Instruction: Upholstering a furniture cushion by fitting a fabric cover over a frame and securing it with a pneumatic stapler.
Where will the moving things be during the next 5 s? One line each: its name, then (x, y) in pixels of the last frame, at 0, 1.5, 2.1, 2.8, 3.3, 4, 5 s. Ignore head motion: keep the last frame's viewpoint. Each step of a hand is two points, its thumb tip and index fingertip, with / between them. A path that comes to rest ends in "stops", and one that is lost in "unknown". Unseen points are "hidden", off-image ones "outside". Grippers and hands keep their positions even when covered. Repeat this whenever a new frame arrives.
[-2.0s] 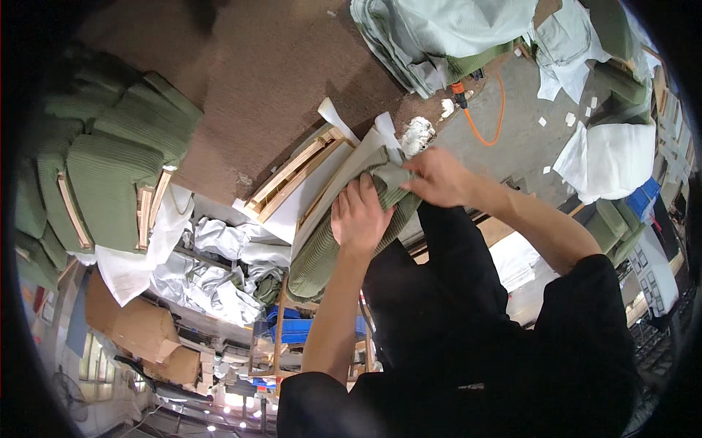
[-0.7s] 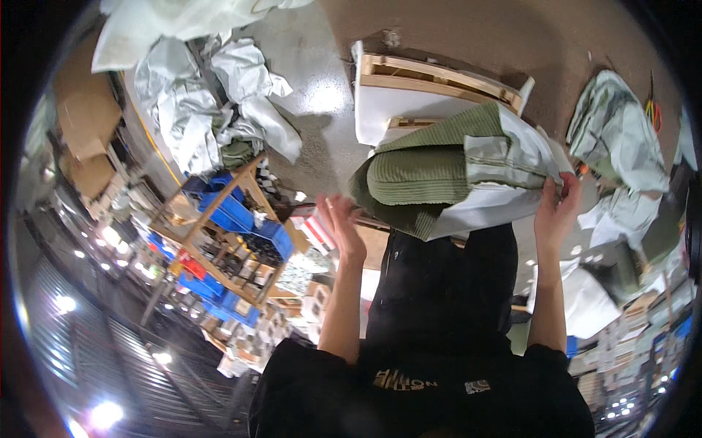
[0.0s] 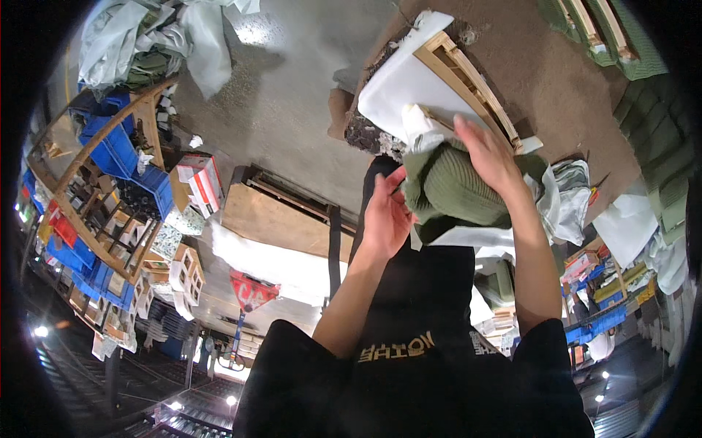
wooden cushion frame with green corduroy cover: (461, 186) (492, 209) (515, 231) (489, 218) (498, 223) (475, 216) (421, 191)
left hand: (383, 174)/(414, 161) (483, 208)/(509, 182) (520, 227)/(536, 218) (529, 210)/(522, 199) (525, 207)/(520, 198) (507, 199)/(486, 196) (478, 140)/(453, 145)
right hand: (447, 131)/(451, 129) (514, 243)/(548, 234) (520, 246)/(517, 242) (525, 208)/(520, 198) (525, 181)/(516, 174) (498, 176)/(491, 172) (454, 172)/(438, 161)

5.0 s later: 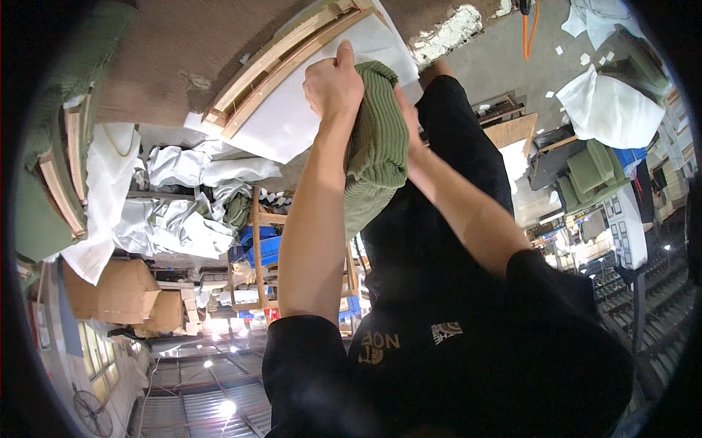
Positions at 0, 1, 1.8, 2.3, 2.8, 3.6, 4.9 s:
wooden cushion frame with green corduroy cover: (375, 148) (416, 112) (392, 103) (413, 134) (319, 193) (358, 139) (373, 128)
left hand: (347, 46)/(349, 76) outside/(373, 21) (295, 86)/(298, 98) (334, 209)/(351, 187) (345, 198)/(326, 186) (302, 122)/(322, 113) (321, 135)/(350, 111)
right hand: (393, 79)/(374, 87) (433, 4)/(431, 20) outside (491, 38)/(467, 22) (320, 213)/(294, 197) (296, 122)/(303, 108) (303, 99)/(311, 84)

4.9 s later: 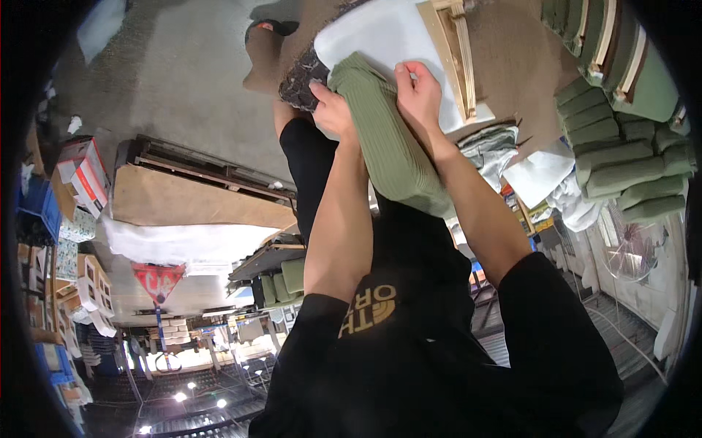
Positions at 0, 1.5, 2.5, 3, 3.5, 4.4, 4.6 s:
wooden cushion frame with green corduroy cover: (389, 137) (434, 147) (500, 162) (487, 165) (475, 164) (457, 156) (454, 150)
small white padding scrap: hidden (424, 153) (476, 176) (455, 175) (412, 178) hidden hidden
left hand: (317, 76)/(344, 96) (342, 90)/(308, 70) (494, 160)/(500, 162) (484, 160)/(488, 161) (482, 159)/(475, 148) (469, 166)/(482, 162) (469, 160)/(481, 156)
right hand: (396, 63)/(399, 65) (479, 171)/(472, 151) (481, 198)/(495, 177) (466, 179)/(480, 175) (396, 217)/(404, 196) (468, 161)/(467, 156) (465, 166)/(463, 166)

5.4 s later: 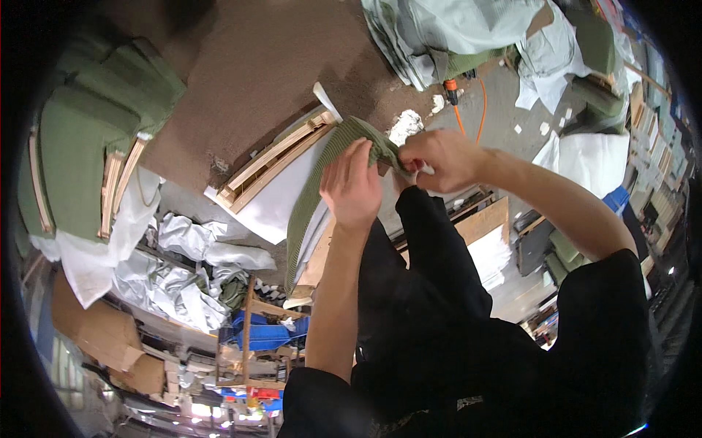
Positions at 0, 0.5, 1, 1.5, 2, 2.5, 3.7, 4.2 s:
wooden cushion frame with green corduroy cover: (327, 203) (324, 204) (325, 182) (319, 185) (323, 188) (325, 189) (318, 220) (319, 217)
yellow and black pneumatic stapler: hidden hidden hidden hidden (445, 67) (460, 67) (401, 131) (417, 128)
stack of green fabric covers with pale lining: (444, 35) (444, 35) (444, 35) (449, 12) outside (401, 1) stops
left hand: (367, 161)/(365, 141) (333, 150)/(331, 131) (334, 187)/(339, 148) (360, 178)/(367, 151) (363, 181)/(370, 159) (374, 171)/(380, 148) (381, 168)/(379, 149) (379, 169)/(380, 166)
right hand: (420, 175)/(418, 169) (337, 139)/(321, 122) (371, 114)/(373, 107) (434, 41)/(439, 44) (441, 22)/(443, 28) (442, 55)/(452, 44) (443, 119)/(412, 108) (454, 123)/(422, 102)

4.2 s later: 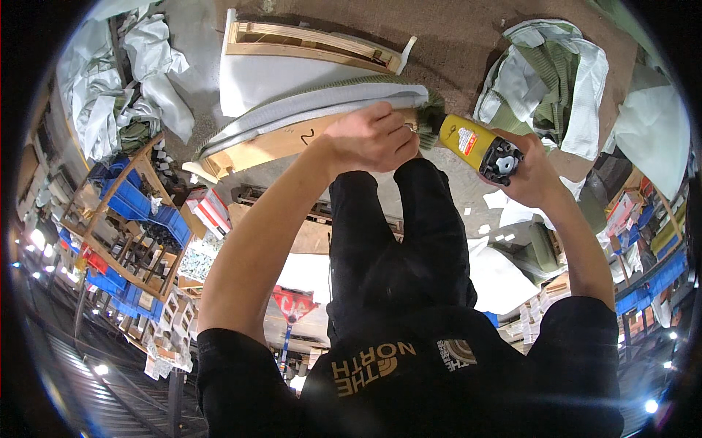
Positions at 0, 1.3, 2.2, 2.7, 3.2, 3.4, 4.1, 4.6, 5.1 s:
wooden cushion frame with green corduroy cover: (313, 126) (234, 154) (254, 122) (283, 109) (250, 134) (254, 136) (225, 149) (216, 155) (210, 150)
yellow and black pneumatic stapler: (477, 148) (294, 31) outside stops
left hand: (403, 141)/(408, 140) (263, 194)/(243, 164) (243, 158)/(235, 140) (240, 169)/(250, 164) (259, 141)/(249, 119) (264, 138)/(249, 116) (237, 159)/(229, 146) (219, 155)/(225, 163) (227, 162)/(226, 165)
right hand: (493, 171)/(487, 137) (299, 58)/(287, 37) (272, 193)/(282, 188) (216, 156)/(212, 131) (270, 110)/(269, 103) (268, 104)/(264, 101) (237, 129)/(219, 131) (218, 133)/(214, 133) (223, 130)/(218, 138)

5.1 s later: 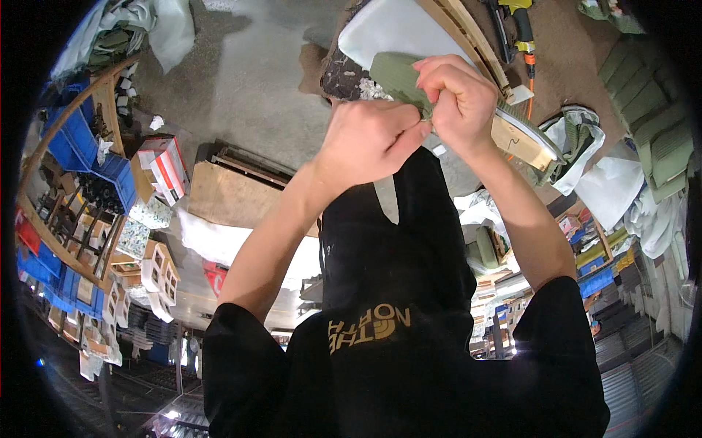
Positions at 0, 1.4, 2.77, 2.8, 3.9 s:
wooden cushion frame with green corduroy cover: (461, 109) (467, 117) (454, 80) (456, 80) (481, 70)
yellow and black pneumatic stapler: (516, 22) (498, 12) (548, 115) (554, 120) (597, 165)
left hand: (408, 120)/(398, 122) (399, 121)/(392, 92) (475, 110)/(445, 40) (475, 111)/(444, 40) (516, 181)/(508, 111)
right hand: (436, 85)/(432, 91) (498, 21)/(512, 12) (531, 150)/(525, 125) (533, 154)/(527, 129) (562, 197)/(546, 134)

